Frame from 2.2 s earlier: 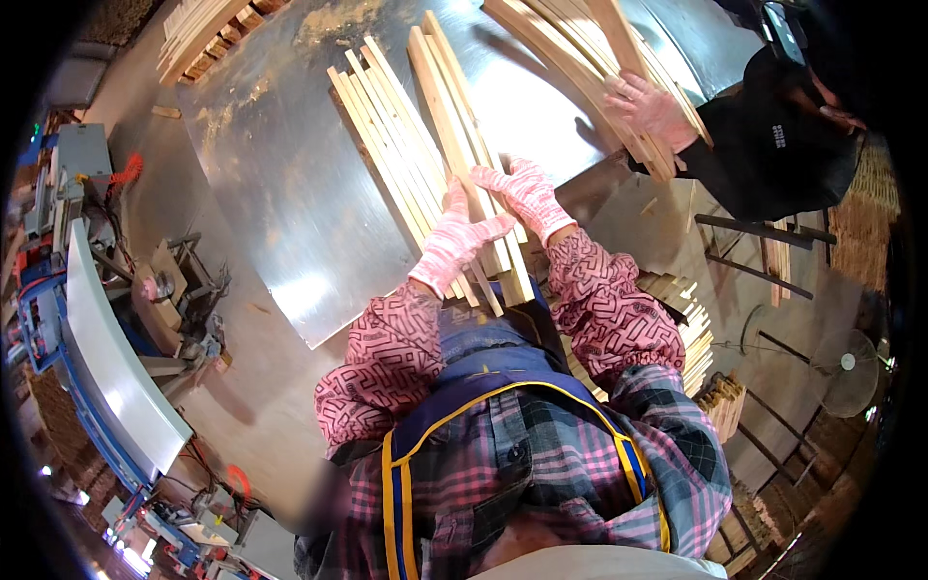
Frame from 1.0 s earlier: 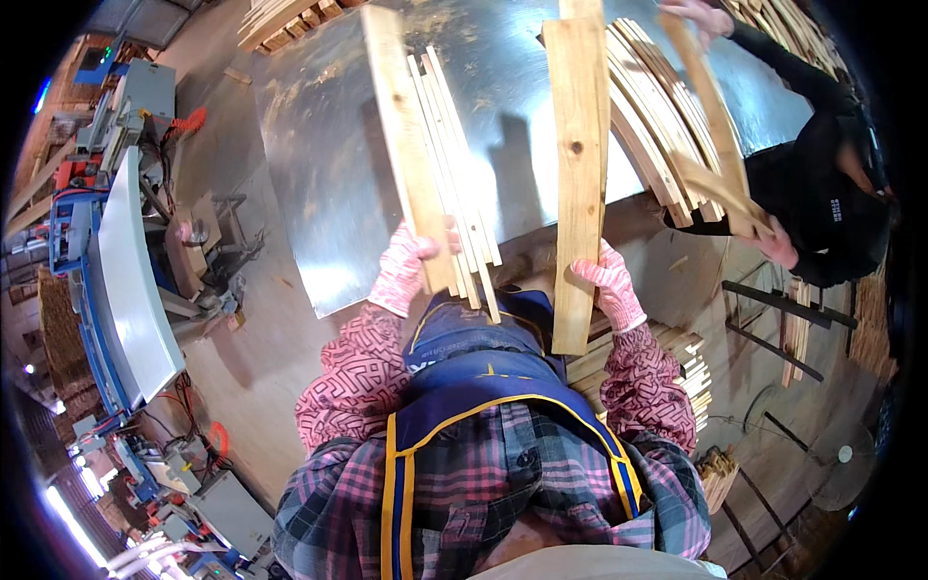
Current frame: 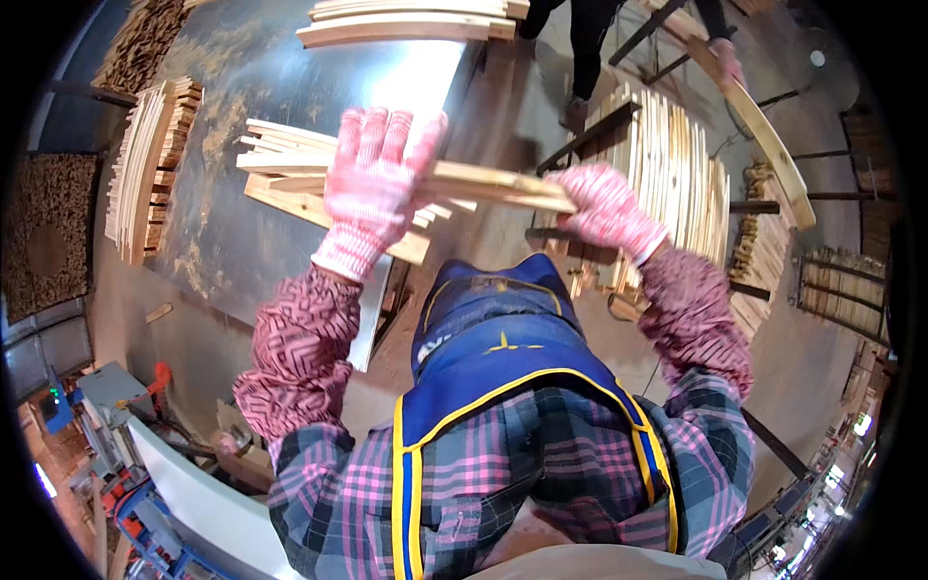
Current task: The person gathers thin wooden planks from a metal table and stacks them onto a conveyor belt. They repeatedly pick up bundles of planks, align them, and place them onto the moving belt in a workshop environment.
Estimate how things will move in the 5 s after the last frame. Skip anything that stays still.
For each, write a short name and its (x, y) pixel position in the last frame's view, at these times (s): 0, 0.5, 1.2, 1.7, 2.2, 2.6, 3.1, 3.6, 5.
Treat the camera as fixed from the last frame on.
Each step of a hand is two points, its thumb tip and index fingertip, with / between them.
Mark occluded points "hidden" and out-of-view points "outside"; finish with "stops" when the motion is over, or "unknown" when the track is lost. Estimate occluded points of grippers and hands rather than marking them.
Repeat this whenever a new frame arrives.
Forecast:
pair of wooden planks: (457, 181) (578, 288) (644, 236) (689, 227) (666, 208) (676, 211) (678, 220) (676, 220) (677, 278)
large bundle of thin wooden planks: (660, 181) (660, 181) (660, 181) (660, 181) (659, 189) (669, 184) (655, 199) (657, 201) (639, 266)
left hand: (424, 190)/(429, 123) (535, 322)/(552, 267) (645, 274)/(670, 229) (582, 284)/(563, 254) (611, 240)/(579, 265) (622, 270)/(586, 269) (580, 249)/(559, 261) (597, 249)/(568, 250) (550, 271)/(556, 274)
right hand: (559, 217)/(551, 180) (626, 281)/(626, 268) (641, 321)/(668, 282) (677, 254)/(694, 241) (658, 227)/(661, 221) (679, 224)/(684, 219) (693, 245)/(690, 242) (683, 249)/(683, 232) (660, 326)/(658, 315)

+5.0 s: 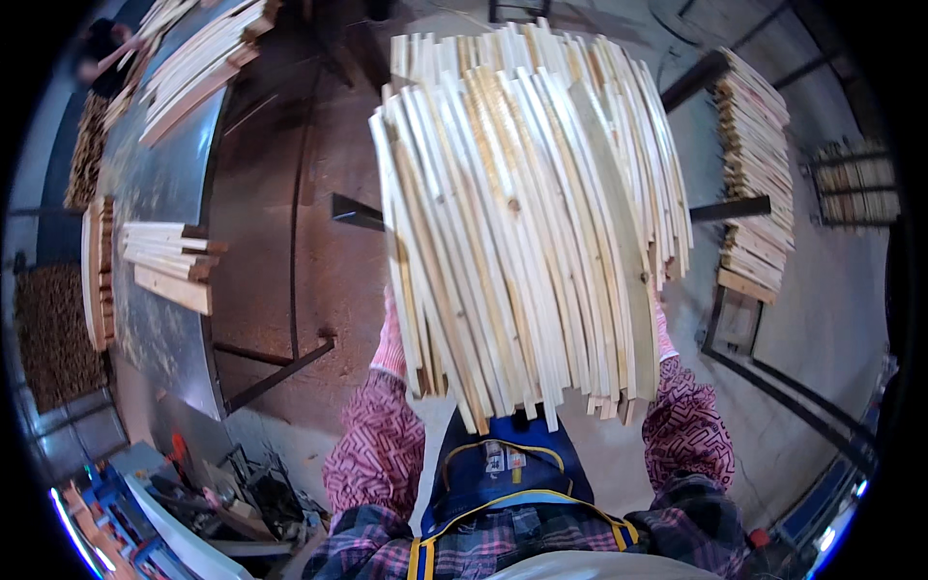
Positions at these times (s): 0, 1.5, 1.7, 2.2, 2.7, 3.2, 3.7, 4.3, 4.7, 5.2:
large bundle of thin wooden planks: (510, 244) (459, 258) (411, 254) (250, 273) (275, 315) (275, 258) (294, 190) (234, 298) (271, 104) (274, 146)
left hand: (385, 291)/(419, 289) (358, 273)/(390, 251) (317, 326)/(329, 291) (205, 400)/(193, 388) (285, 391)/(254, 393) (288, 389)/(265, 393) (303, 336)/(273, 347) (267, 403)/(242, 403) (350, 215)/(253, 277) (273, 166)/(228, 203)
right hand: (621, 320)/(618, 302) (513, 174)/(501, 153) (443, 129)/(417, 115) (276, 88)/(249, 108) (287, 105)/(266, 131) (280, 89)/(268, 125) (295, 76)/(285, 63) (214, 206)/(220, 225) (327, 31)/(304, 60) (306, 48)/(298, 25)

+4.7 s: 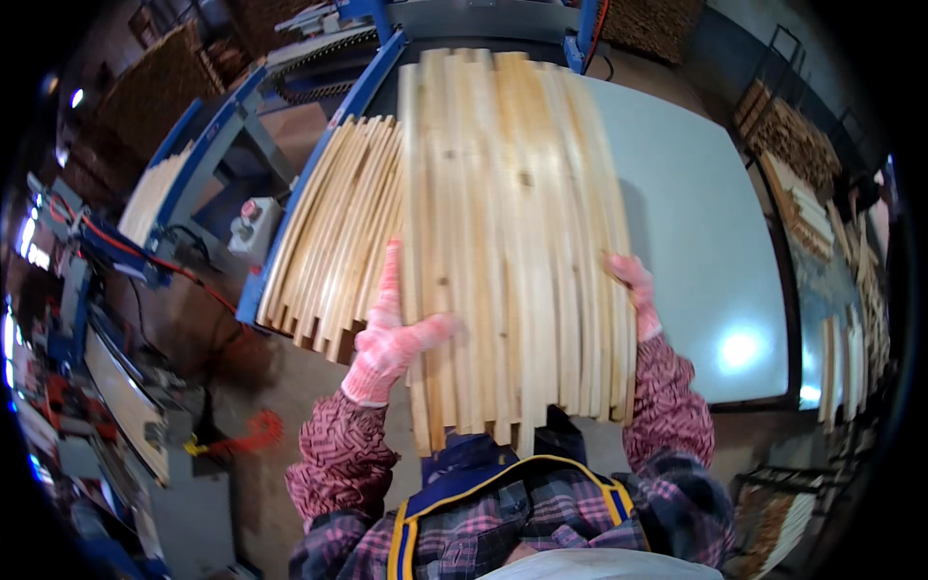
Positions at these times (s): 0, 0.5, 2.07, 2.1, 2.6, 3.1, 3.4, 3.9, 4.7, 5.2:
large bundle of thin wooden planks: (508, 246) (499, 241) hidden hidden hidden (405, 313) (405, 313) (405, 313) (405, 313) (474, 324)
left hand: (447, 321)/(399, 246) (503, 240)/(470, 204) outside outside outside (239, 558)/(239, 554) (221, 456)/(219, 443) (272, 319)/(270, 310) (332, 385)/(334, 358) (538, 293)/(551, 240)
right hand: (617, 258)/(589, 245) (618, 236)/(644, 218) (209, 407)/(197, 388) (201, 431)/(191, 414) outside (272, 531)/(285, 516) (356, 534)/(375, 523) (440, 563)/(463, 557) (330, 370)/(333, 370) (645, 358)/(644, 355)

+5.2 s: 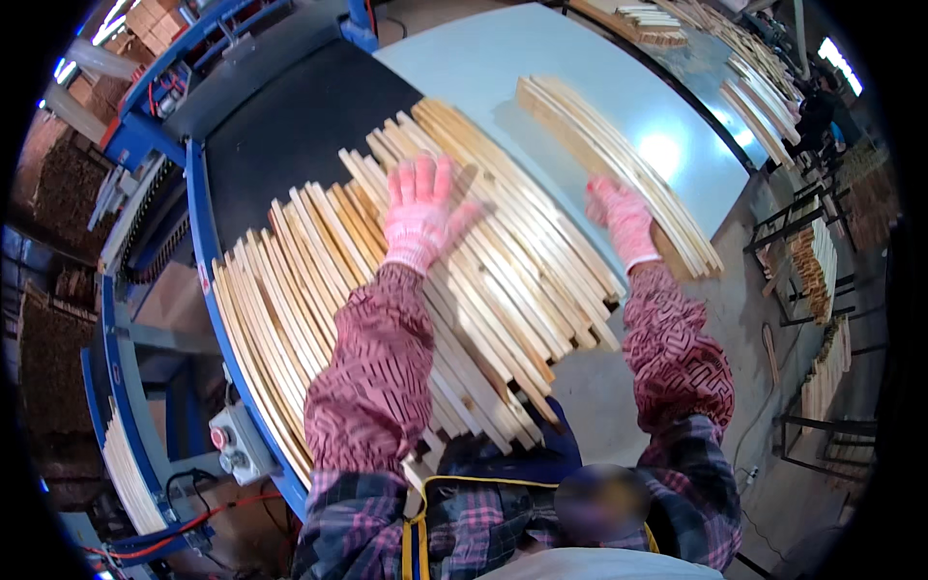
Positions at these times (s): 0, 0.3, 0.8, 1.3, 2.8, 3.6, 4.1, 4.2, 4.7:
large bundle of thin wooden planks: (428, 275) (412, 297) (410, 298) (374, 306) (399, 282) (284, 114) stops
small red crayon: hidden hidden hidden hidden hidden (417, 341) (375, 424) (377, 451) hidden
left hand: (469, 197)/(442, 148) (455, 193)/(424, 161) (346, 475)/(313, 448) (350, 482)/(316, 460) (351, 475)/(319, 455) (251, 456)/(217, 448) (292, 479)/(248, 468) (346, 485)/(311, 468) (362, 491)/(353, 481)
right hand: (589, 178)/(583, 179) (554, 184)/(560, 184) (537, 190)/(557, 190) (260, 349)/(267, 334) (259, 359)/(272, 346) (420, 339)/(412, 322) (376, 430)/(363, 408) (380, 448)/(362, 420) (366, 487)/(348, 460)

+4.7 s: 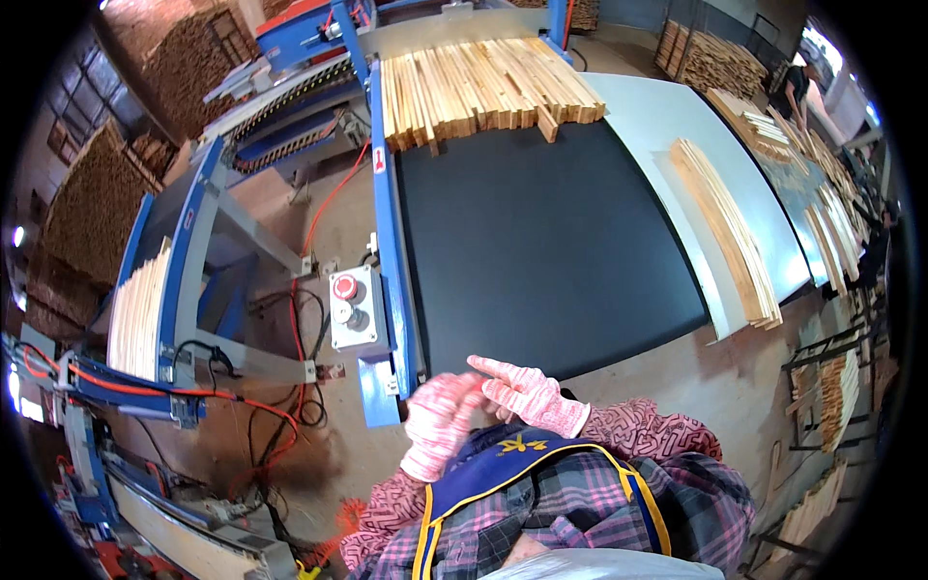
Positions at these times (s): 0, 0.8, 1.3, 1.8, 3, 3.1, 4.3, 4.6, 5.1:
single wooden plank: hidden hidden hidden hidden (841, 257) (841, 257) (835, 233) (835, 233) (833, 224)
row of pale wooden planks: hidden hidden hidden (828, 251) (828, 251) (828, 251) (832, 236) (832, 237) (838, 231)
left hand: (476, 396)/(474, 382) (375, 362)/(333, 351) (716, 371)/(726, 341) (790, 438)/(787, 444) (848, 335)/(841, 334) (843, 319)/(835, 320) (827, 241)/(816, 237) (828, 246)/(818, 243) (826, 238)/(817, 231)
right hand: (491, 389)/(476, 361) (535, 416)/(522, 388) (714, 421)/(708, 403) (792, 425)/(786, 420) (847, 343)/(843, 344) (847, 336)/(844, 336) (853, 269)/(853, 271) (849, 273)/(845, 280) (848, 255)/(846, 265)

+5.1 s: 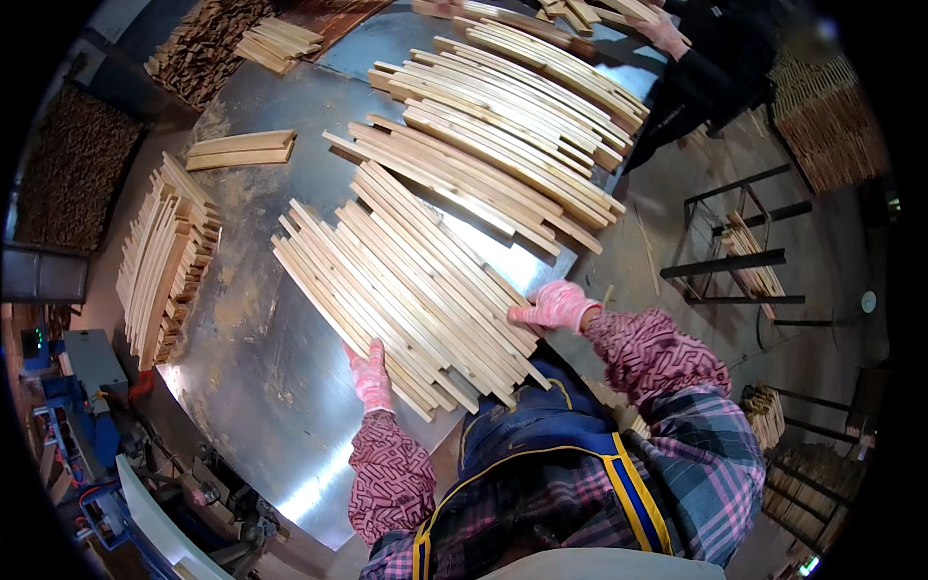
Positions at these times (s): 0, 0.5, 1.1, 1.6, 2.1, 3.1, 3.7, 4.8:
single wooden plank: (344, 332) (332, 340) (334, 335) (347, 330) (348, 348) (365, 355) (360, 357) hidden
row of pale wooden planks: (399, 297) (396, 315) (397, 311) (401, 303) (403, 286) (404, 326) (412, 319) (391, 284)
bunch of pale wooden planks: (442, 271) (428, 285) (428, 285) (441, 280) (429, 262) (445, 279) (445, 279) hidden
wide batch of wooden planks: (500, 130) (490, 154) (510, 169) (488, 169) (497, 150) (525, 158) stops
single wooden plank: hidden hidden hidden hidden hidden hidden (509, 223) (650, 258)
left hand: (375, 343)/(347, 338) (365, 372)/(358, 382) (372, 375)/(365, 385) (386, 370)/(374, 388) (375, 376)/(364, 406) (417, 376)/(378, 407) (429, 376)/(377, 381) (592, 298)/(617, 251)
right hand: (512, 302)/(535, 302) (509, 74)/(525, 78) (556, 54)/(572, 57) (561, 84)/(582, 99) (536, 94)/(545, 94) (583, 311)/(562, 300) (563, 266)/(559, 269) (674, 255)/(672, 229)

